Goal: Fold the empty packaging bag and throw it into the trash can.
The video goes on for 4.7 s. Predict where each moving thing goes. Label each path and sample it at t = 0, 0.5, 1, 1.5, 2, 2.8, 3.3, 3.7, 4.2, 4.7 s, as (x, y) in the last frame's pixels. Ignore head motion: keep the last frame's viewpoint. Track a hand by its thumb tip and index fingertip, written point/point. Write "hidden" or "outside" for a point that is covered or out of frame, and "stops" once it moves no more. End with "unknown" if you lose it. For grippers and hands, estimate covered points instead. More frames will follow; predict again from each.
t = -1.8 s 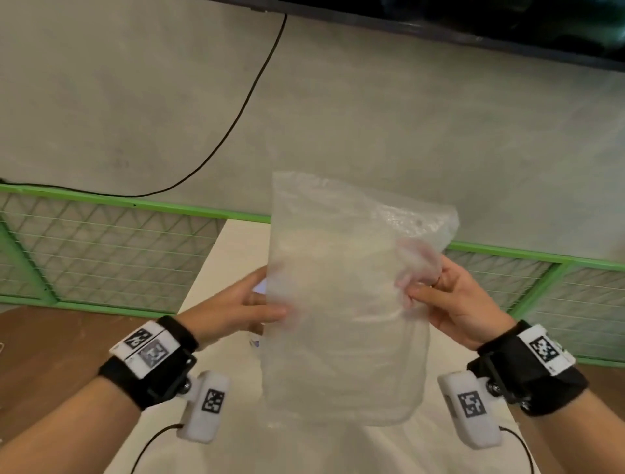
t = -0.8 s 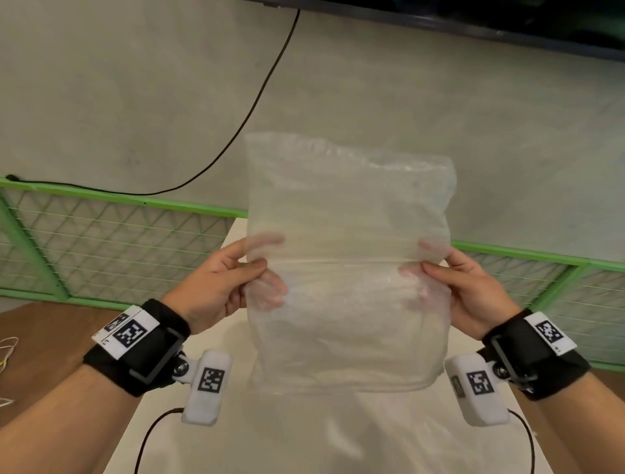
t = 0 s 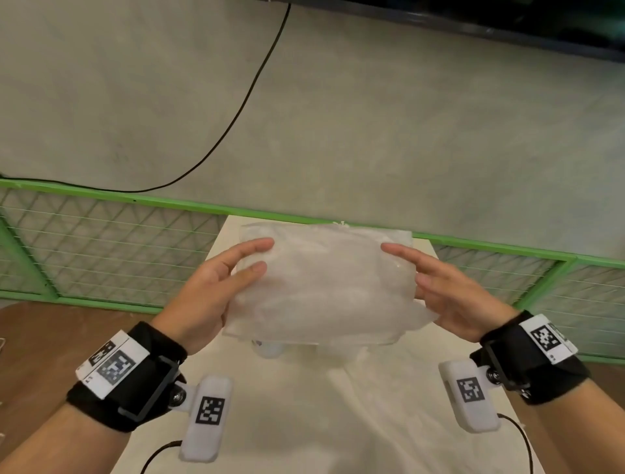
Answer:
frosted plastic packaging bag: (329, 283) (328, 267) (343, 240) (327, 304) (342, 291) (353, 292) (343, 283) (347, 253) (332, 315) (326, 338)
left hand: (267, 269)/(276, 242) (274, 344)/(262, 224) (315, 330)/(253, 219) (289, 305)/(296, 285) (284, 287)/(301, 266) (313, 307)/(305, 277) (311, 339)/(300, 259) (334, 326)/(291, 257) (302, 313)/(312, 294) (279, 298)/(289, 304)
right hand: (413, 282)/(384, 250) (420, 287)/(417, 219) (465, 255)/(383, 247) (369, 304)/(352, 284) (386, 282)/(372, 270) (393, 268)/(385, 239) (400, 274)/(383, 245) (351, 272)/(335, 261) (352, 305)/(335, 290) (360, 299)/(348, 307)

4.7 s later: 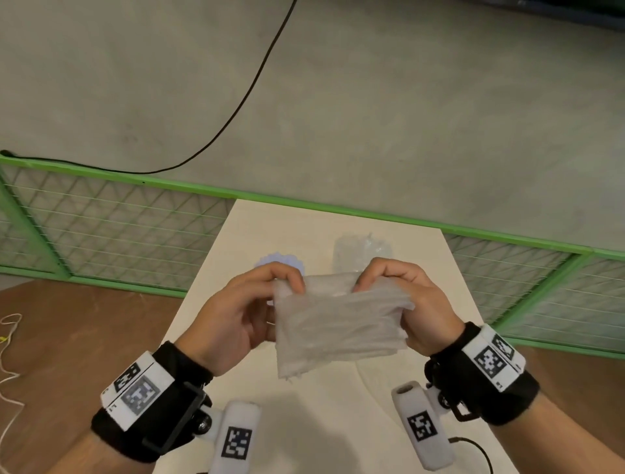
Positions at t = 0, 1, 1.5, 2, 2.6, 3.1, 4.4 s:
frosted plastic packaging bag: (339, 325) (327, 312) (350, 356) (301, 359) (348, 338) (309, 300) (308, 321)
clear plastic packaging bag with label: (391, 381) (391, 381) (391, 381) (458, 396) (498, 349) (432, 342) (430, 303)
left hand: (292, 284)/(302, 290) (321, 340)/(330, 294) (344, 383)/(357, 337) (294, 379)/(305, 347) (357, 320)/(370, 318) (304, 283)/(324, 283) (315, 295)/(324, 288)
right hand: (375, 288)/(363, 296) (359, 269)/(362, 295) (381, 322)/(376, 336) (393, 389)/(393, 393) (437, 336)/(413, 340) (415, 282)/(403, 285) (422, 301)/(407, 288)

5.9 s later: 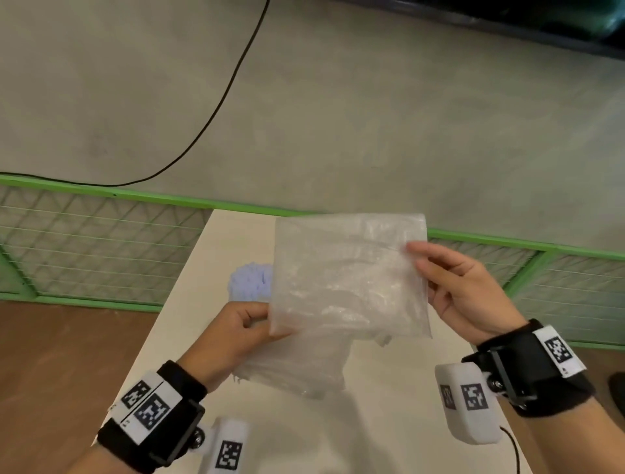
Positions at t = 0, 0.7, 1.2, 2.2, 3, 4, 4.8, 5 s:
frosted plastic packaging bag: (293, 364) (304, 366) (307, 342) (237, 351) hidden (279, 242) (273, 341) (280, 337)
clear plastic packaging bag with label: (350, 276) (354, 275) (353, 258) (331, 316) (339, 320) (336, 265) (336, 315) (342, 320)
left hand: (299, 321)/(305, 323) (306, 312)/(318, 319) (311, 321)/(303, 316) (284, 313)/(290, 312) (272, 281)/(280, 295) (313, 304)/(278, 263) (300, 307)/(302, 305) (301, 307)/(311, 295)
right hand: (421, 266)/(410, 247) (406, 311)/(410, 225) (429, 293)/(447, 221) (379, 295)/(362, 303) (402, 307)/(398, 310) (343, 277)/(327, 281) (349, 313)/(344, 298) (355, 314)/(349, 302)

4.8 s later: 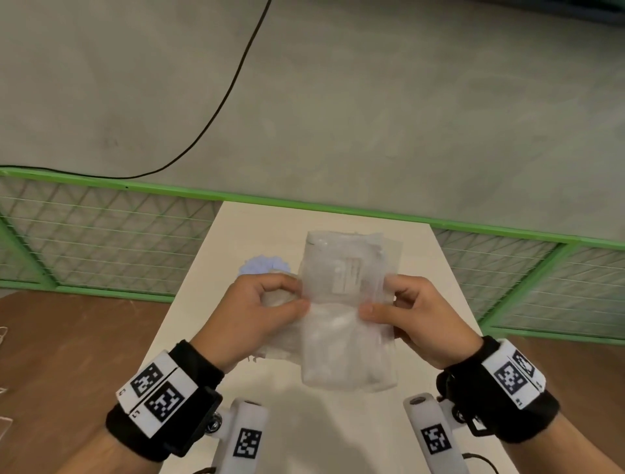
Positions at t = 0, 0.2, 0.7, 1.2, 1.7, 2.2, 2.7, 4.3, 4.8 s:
frosted plastic packaging bag: (281, 337) (287, 333) (318, 341) (318, 313) (315, 311) (317, 330) (334, 315) outside outside
clear plastic packaging bag with label: (347, 311) (352, 316) (340, 311) (333, 295) (325, 302) (319, 325) (338, 311) outside outside
left hand: (309, 302)/(312, 300) (310, 302)/(320, 291) (336, 307)/(342, 306) (324, 311)/(319, 271) (285, 288)/(295, 279) (242, 312)/(246, 271) (317, 302)/(301, 253) unknown
right hand: (360, 309)/(355, 293) (366, 310)/(360, 298) (388, 299)/(348, 303) (332, 275)/(337, 255) (303, 266)/(317, 244) (272, 288)/(278, 283) (327, 289)/(309, 285) unknown

